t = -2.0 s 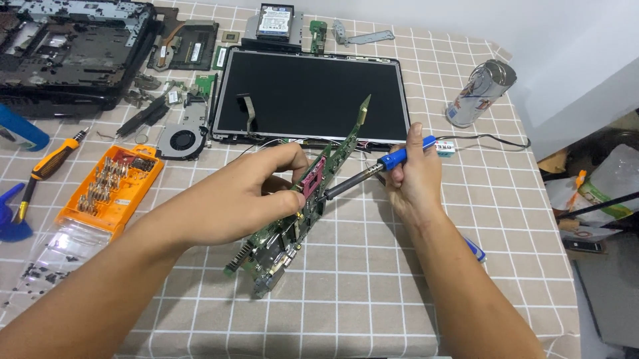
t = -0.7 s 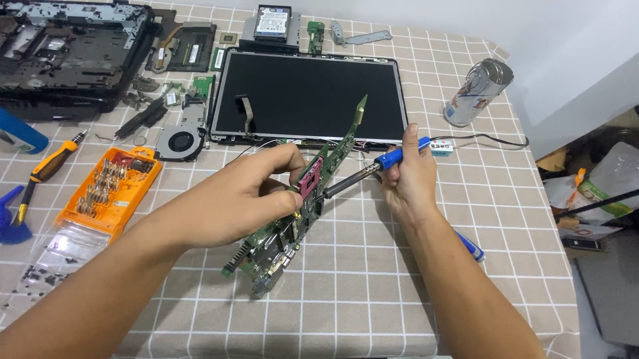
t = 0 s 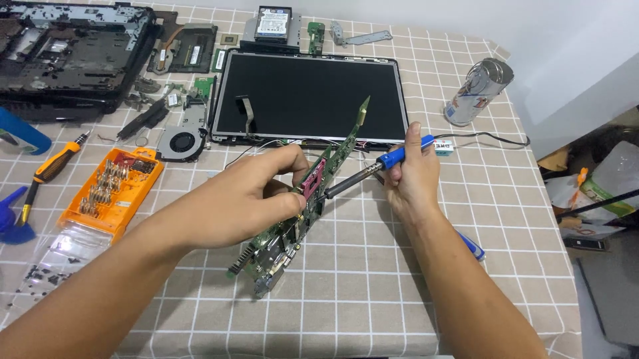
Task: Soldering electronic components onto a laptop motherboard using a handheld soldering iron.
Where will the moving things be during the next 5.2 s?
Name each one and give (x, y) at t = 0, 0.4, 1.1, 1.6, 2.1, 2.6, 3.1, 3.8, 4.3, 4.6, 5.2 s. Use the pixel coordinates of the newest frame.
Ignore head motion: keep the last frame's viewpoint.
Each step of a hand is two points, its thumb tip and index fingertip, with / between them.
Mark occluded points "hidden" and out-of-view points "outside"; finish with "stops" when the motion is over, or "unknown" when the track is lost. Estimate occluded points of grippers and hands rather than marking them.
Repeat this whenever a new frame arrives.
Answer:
green laptop motherboard: (302, 214) (282, 198) (238, 202) (215, 228) (228, 201) (272, 218) (312, 182) (292, 241) (220, 209) (185, 240) (221, 230)
blue-handled soldering iron: (379, 166) (402, 158) (448, 144) (445, 144) (410, 144) (380, 184) (410, 186) (385, 205) (436, 175) (428, 178) (399, 168)
left hand: (303, 201)/(300, 196) (258, 181)/(265, 182) (208, 272)/(176, 206) (176, 305)/(147, 221) (238, 242)/(210, 213) (278, 257)/(264, 245) (288, 229)/(295, 212) (265, 191)/(280, 201) (202, 219)/(180, 158) (170, 257)/(136, 243) (200, 246)/(172, 230)
right hand: (416, 122)/(409, 138) (450, 118)/(431, 141) (480, 134)/(449, 140) (475, 137)/(453, 146) (447, 149)/(437, 142) (417, 139)/(388, 149) (423, 126)/(403, 152) (391, 144)/(375, 169) (457, 116)/(429, 134) (442, 121)/(417, 138) (428, 125)/(398, 143)

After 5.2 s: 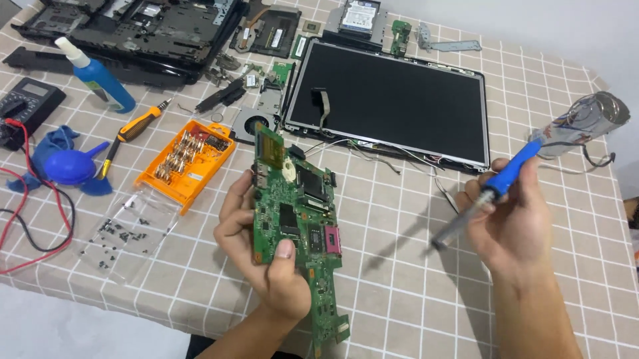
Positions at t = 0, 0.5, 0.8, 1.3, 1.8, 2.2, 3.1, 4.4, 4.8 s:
green laptop motherboard: (306, 229) (293, 234) (305, 238) (375, 235) (394, 230) (389, 230) (374, 200) (381, 209) (381, 209)
blue-handled soldering iron: (487, 196) (457, 182) (462, 183) (497, 163) (512, 174) (495, 180) (485, 185) (482, 199) (486, 198)
left hand: (285, 243)/(257, 219) (232, 261)/(217, 210) (280, 230)/(272, 223) (333, 272)/(338, 279) (408, 255)/(400, 285) (387, 254)/(389, 266) (344, 253)/(336, 216) (359, 272)/(357, 265) (358, 269)/(355, 265)
right hand: (533, 157)/(495, 171) (506, 165)/(485, 176) (507, 167)/(487, 179) (561, 166)/(538, 163) (569, 174)/(551, 168) (550, 173)/(532, 170) (532, 173)/(527, 169) (525, 176)/(527, 171) (530, 174)/(535, 169)

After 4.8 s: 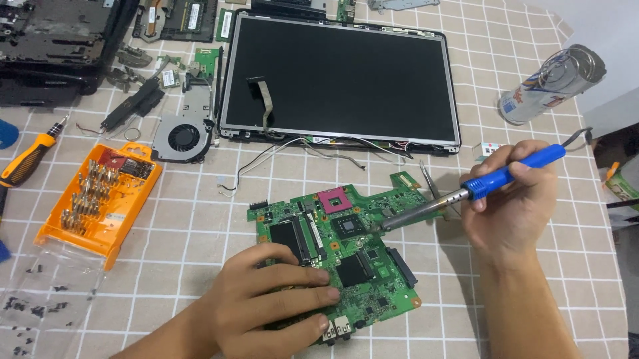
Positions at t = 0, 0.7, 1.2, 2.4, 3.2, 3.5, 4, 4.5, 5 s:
blue-handled soldering iron: (463, 193) (459, 196) (456, 197) (461, 198) (457, 197) (458, 202) (458, 203) (463, 205) (490, 195)
left hand: (324, 331)/(320, 326) (322, 327)/(320, 324) (325, 327)/(320, 326) (318, 335)/(320, 322) (316, 322)/(316, 316) (313, 319)/(315, 317) (315, 321)/(315, 317) (331, 327)/(327, 323) (340, 319)/(331, 324)
right hand: (511, 163)/(515, 156) (506, 165)/(512, 157) (499, 167)/(510, 157) (508, 152)/(520, 163) (499, 159)/(512, 161) (504, 175)/(514, 168) (507, 175)/(516, 171) (510, 175)/(521, 172) (539, 160)/(540, 155)

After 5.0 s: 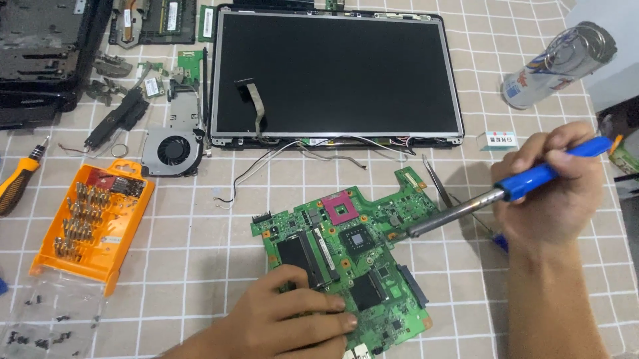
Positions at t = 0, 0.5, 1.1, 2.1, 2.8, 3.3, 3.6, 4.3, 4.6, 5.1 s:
green laptop motherboard: (351, 256) (352, 272) (353, 271) stops
blue-handled soldering iron: (499, 192) (494, 215) (480, 223) (469, 224) (465, 220) (468, 224) (465, 219) (473, 226) stops
left hand: (351, 338)/(342, 343) (349, 356)/(349, 353) (344, 357)/(355, 355) (344, 349)/(355, 353) stops
right hand: (552, 154)/(553, 148) (562, 170)/(559, 175) (540, 183)/(547, 185) (526, 179)/(536, 202) (515, 173)/(525, 196) (524, 175)/(536, 208) (520, 173)/(525, 198) (545, 181)/(545, 211) (539, 181)/(543, 211) (522, 182)/(534, 206)

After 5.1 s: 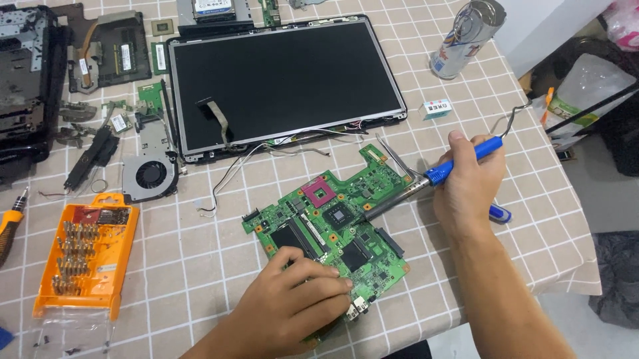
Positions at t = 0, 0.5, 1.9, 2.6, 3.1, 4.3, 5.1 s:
blue-handled soldering iron: (426, 179) (427, 180) (426, 180) (421, 177) (415, 172) (420, 174) (425, 174)
right hand: (456, 133)/(470, 150) (457, 135)/(476, 151) (463, 131)/(476, 151) (456, 126)/(466, 146) (440, 117)/(449, 136) (450, 129)/(462, 137) (459, 129)/(472, 138)

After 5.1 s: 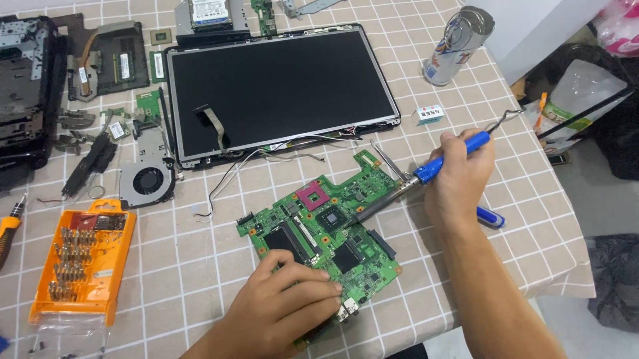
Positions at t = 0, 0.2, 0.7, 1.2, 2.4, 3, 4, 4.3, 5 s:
blue-handled soldering iron: (416, 178) (414, 179) (430, 190) (417, 185) (404, 178) (405, 178) (408, 178) (415, 182) (425, 183)
right hand: (448, 135)/(461, 143) (447, 133)/(457, 146) (471, 152)/(486, 154) (451, 146)/(464, 151) (434, 125)/(440, 142) (439, 123)/(439, 140) (441, 125)/(447, 144) (457, 126)/(465, 141) (475, 134)/(480, 148)

